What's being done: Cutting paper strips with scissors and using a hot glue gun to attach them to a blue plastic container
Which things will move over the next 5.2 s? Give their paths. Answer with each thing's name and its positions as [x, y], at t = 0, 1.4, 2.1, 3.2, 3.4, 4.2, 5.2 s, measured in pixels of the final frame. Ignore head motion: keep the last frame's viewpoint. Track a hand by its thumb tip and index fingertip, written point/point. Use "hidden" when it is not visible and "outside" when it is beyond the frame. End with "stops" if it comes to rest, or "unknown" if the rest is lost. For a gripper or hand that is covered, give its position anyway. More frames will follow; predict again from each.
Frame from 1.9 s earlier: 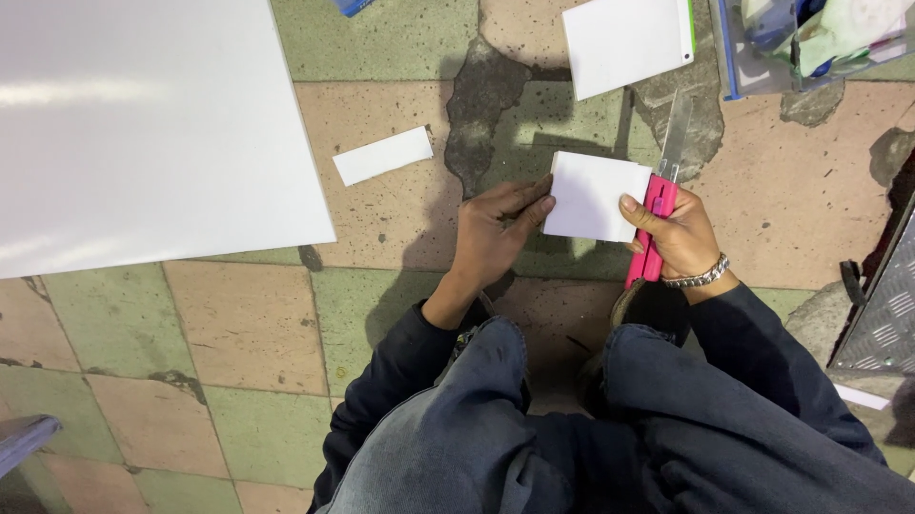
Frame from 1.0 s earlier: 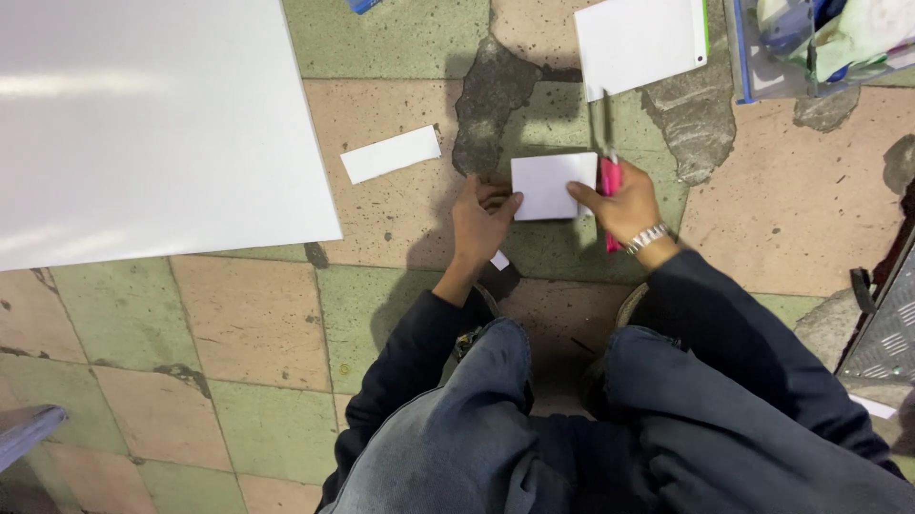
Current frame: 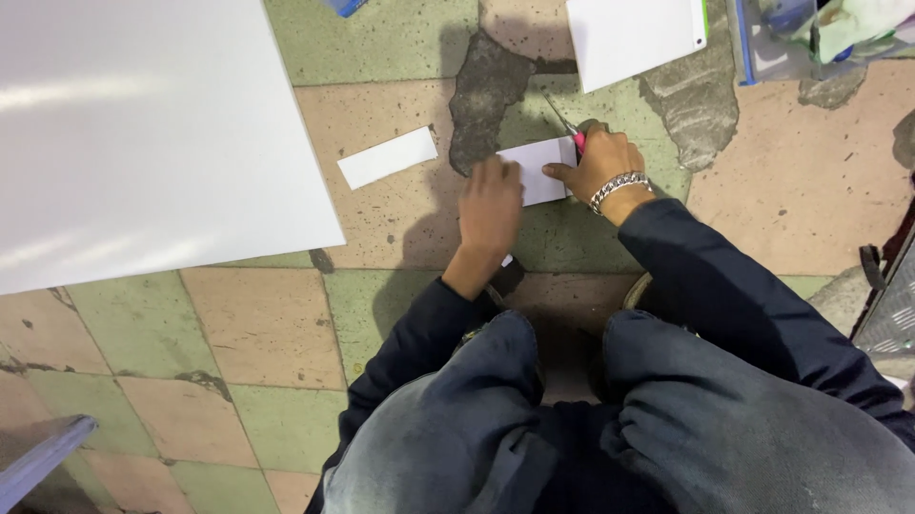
pink utility knife: [578, 137] [571, 197] [611, 240] [600, 210] [592, 211] [587, 218] [603, 232]
white foam board square: [533, 171] [586, 159] [596, 221] [511, 227] stops
white foam board square: [566, 151] [572, 162] [564, 169] [558, 179] [559, 181] [553, 191] [491, 155]
left hand: [514, 188]/[510, 168] [543, 191]/[558, 169] [541, 206]/[551, 172] [553, 196]/[544, 177] [554, 197]/[545, 182] [547, 199]/[531, 199] [505, 163]/[478, 170]
right hand: [546, 173]/[585, 146] [564, 204]/[577, 212] [594, 232]/[609, 238] [586, 213]/[604, 220] [581, 216]/[600, 225] [579, 226]/[598, 228] [603, 246]/[611, 229]

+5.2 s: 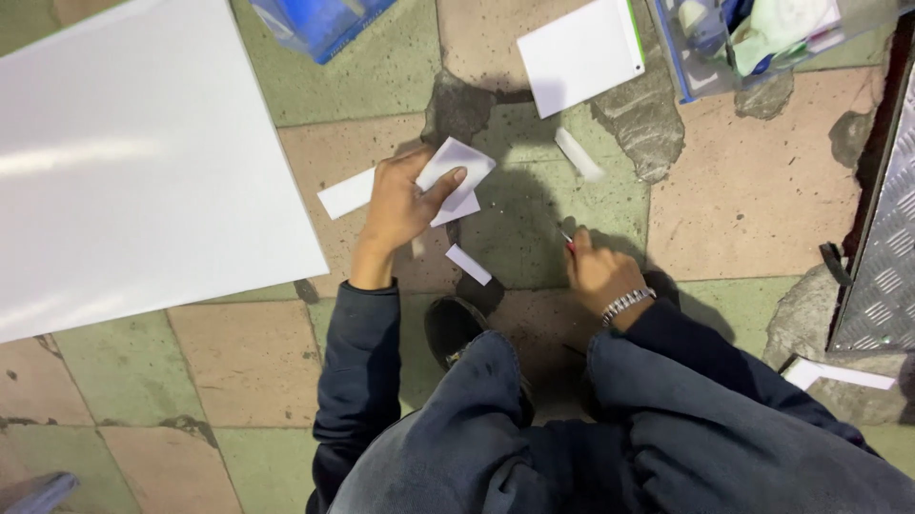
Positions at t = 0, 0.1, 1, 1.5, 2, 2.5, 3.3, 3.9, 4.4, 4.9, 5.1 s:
pink utility knife: [570, 244] [580, 236] [415, 132] [396, 73] [440, 19] outside outside outside stops
white foam board square: [457, 206] [457, 206] [306, 170] [160, 132] outside outside outside outside [315, 2] outside outside
white foam board square: [455, 171] [454, 176] [404, 118] [376, 107] [428, 75] [422, 58] stops
blue and clear plastic container: [320, 20] [320, 20] [320, 20] [320, 20] [320, 20] [320, 20] [320, 20] outside outside stops
left hand: [467, 177]/[443, 184] [459, 180]/[449, 173] [407, 194]/[358, 114] [249, 144]/[220, 121] [153, 26]/[136, 1] outside outside outside [255, 9]/[238, 29] [308, 1]/[293, 6] [307, 4]/[291, 5]
right hand: [571, 257]/[579, 241] [567, 246]/[582, 234] [490, 144]/[484, 119] [442, 108]/[472, 111] [460, 69]/[476, 61] [457, 52]/[473, 45] [443, 33]/outside outside outside [379, 2]/outside [377, 2]/outside

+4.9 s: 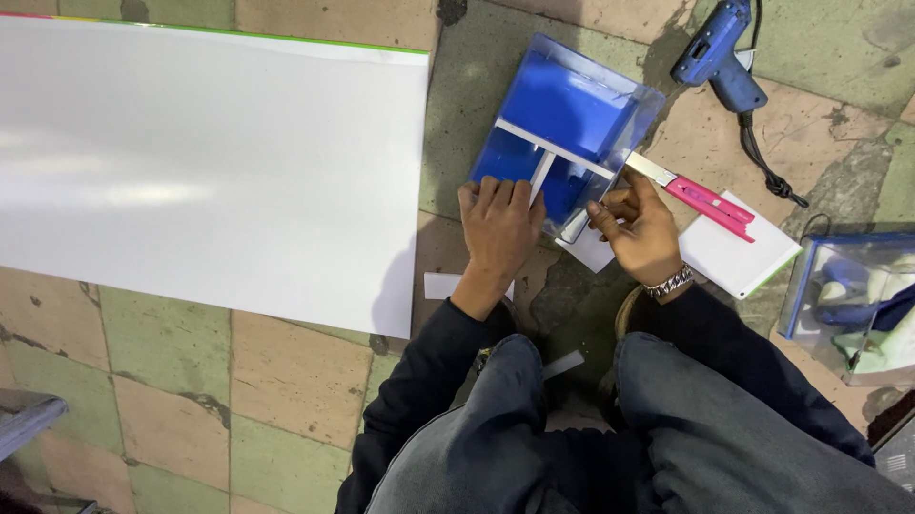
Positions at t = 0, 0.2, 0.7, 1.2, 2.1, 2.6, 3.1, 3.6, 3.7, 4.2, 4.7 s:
white foam board square: [542, 174] [540, 171] [536, 184] [536, 197] [533, 183] [535, 176] [537, 176] [536, 195] [536, 195] [531, 194] [529, 156]
blue and clear plastic container: [566, 143] [567, 141] [564, 141] [528, 147] [526, 147] [526, 143] [528, 143] [532, 144] [532, 144] [528, 144] [508, 87]
blue hot glue gun: [718, 51] [718, 51] [718, 51] [718, 51] [718, 51] [718, 51] [718, 51] [718, 51] [718, 51] [717, 66] [815, 157]
left hand: [536, 187]/[525, 192] [533, 187]/[523, 190] [531, 175]/[463, 135] [486, 208]/[472, 206] [543, 194]/[525, 213] [550, 185]/[526, 209] [550, 183]/[528, 209] [478, 173]/[469, 191] [476, 182]/[455, 176] [473, 190]/[471, 196] [466, 164]/[460, 155]
right hand: [594, 205]/[622, 167] [593, 206]/[620, 167] [590, 206]/[618, 170] [592, 188]/[601, 158] [590, 185]/[598, 163] [590, 183]/[597, 166] [590, 184]/[599, 164] [644, 153]/[654, 123] [690, 102]/[730, 56] [730, 80]/[761, 56] [778, 185]/[766, 167]

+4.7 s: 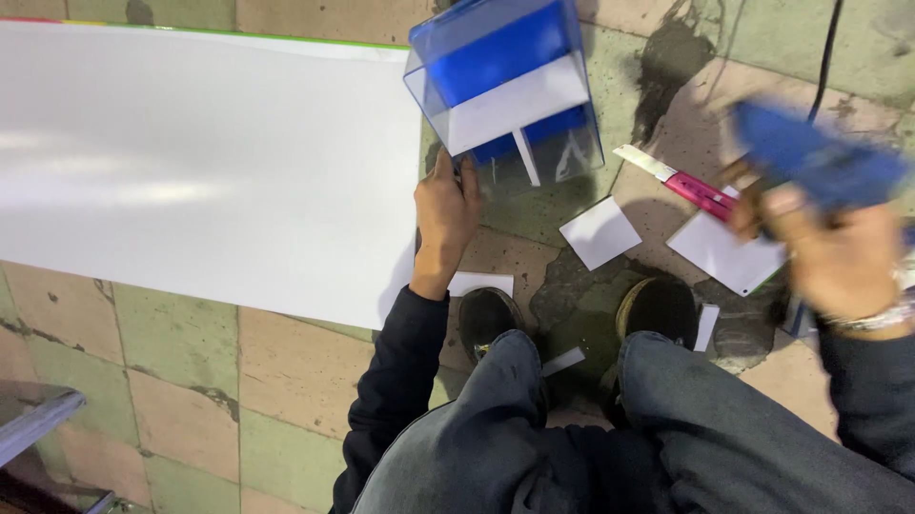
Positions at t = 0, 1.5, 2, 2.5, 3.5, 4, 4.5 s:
white foam board square: [526, 157] outside outside outside outside outside outside
blue and clear plastic container: [505, 89] outside outside outside outside outside outside
blue hot glue gun: [815, 157] hidden outside outside outside outside outside
left hand: [464, 166]/[458, 157] outside outside outside outside outside outside
right hand: [777, 185]/[766, 167] [830, 31]/[828, 26] outside outside outside outside outside

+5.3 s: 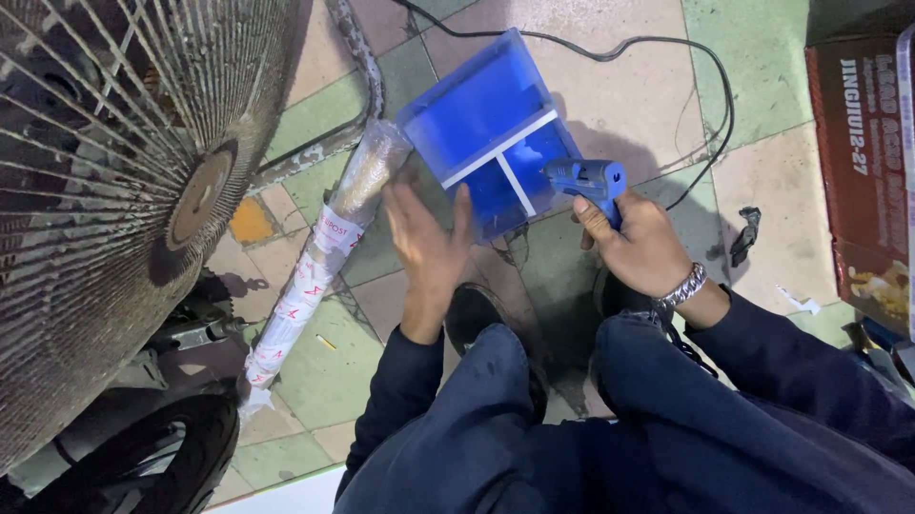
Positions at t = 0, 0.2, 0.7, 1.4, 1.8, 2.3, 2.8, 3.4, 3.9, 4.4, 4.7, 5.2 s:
blue hot glue gun: [589, 180] [585, 179] [581, 175] [570, 161] [555, 167] [548, 163] [550, 161] [550, 165] [545, 165] stops
left hand: [467, 185]/[423, 171] [502, 174]/[411, 143] [533, 180]/[509, 207] [520, 178]/[511, 206] [519, 179]/[511, 203] [520, 181]/[512, 202] [519, 179]/[511, 200] [521, 182]/[513, 199] stops
right hand: [579, 198]/[590, 225] [577, 199]/[588, 223] [578, 197]/[589, 224] [565, 179]/[578, 207] [549, 187]/[568, 217] [537, 181]/[557, 223] [548, 180]/[558, 215] [545, 184]/[551, 213] stops

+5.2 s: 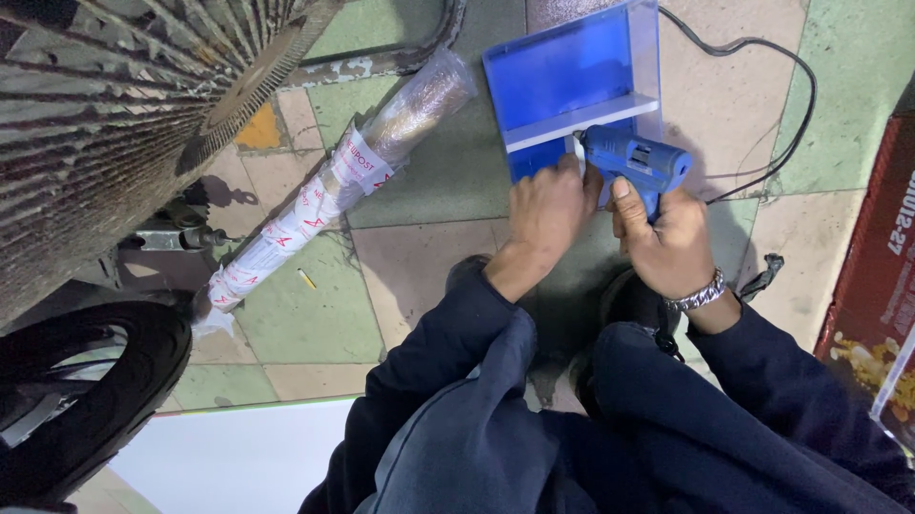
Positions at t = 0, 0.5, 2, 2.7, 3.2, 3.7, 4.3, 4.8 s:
white foam board square: [579, 151] [578, 153] [579, 151] [577, 170] [581, 170] [604, 182] [600, 167] [613, 163]
blue and clear plastic container: [573, 97] [573, 98] [576, 105] [574, 110] [583, 108] [608, 96] [534, 65] [544, 71]
blue hot glue gun: [638, 158] [639, 160] [705, 155] [724, 139] [723, 143] [783, 177] [717, 193] [740, 152]
left hand: [593, 176]/[572, 185] [591, 172]/[573, 187] [586, 164]/[571, 189] [534, 184]/[498, 165] [532, 191]/[511, 160] [537, 211]/[512, 120] [536, 223]/[482, 124] [550, 222]/[481, 117]
right hand: [626, 179]/[620, 211] [629, 182]/[625, 216] [671, 180]/[672, 199] [660, 177]/[678, 170] [658, 194]/[672, 175] [707, 208]/[741, 165] [696, 234]/[696, 234] [708, 177]/[731, 205]

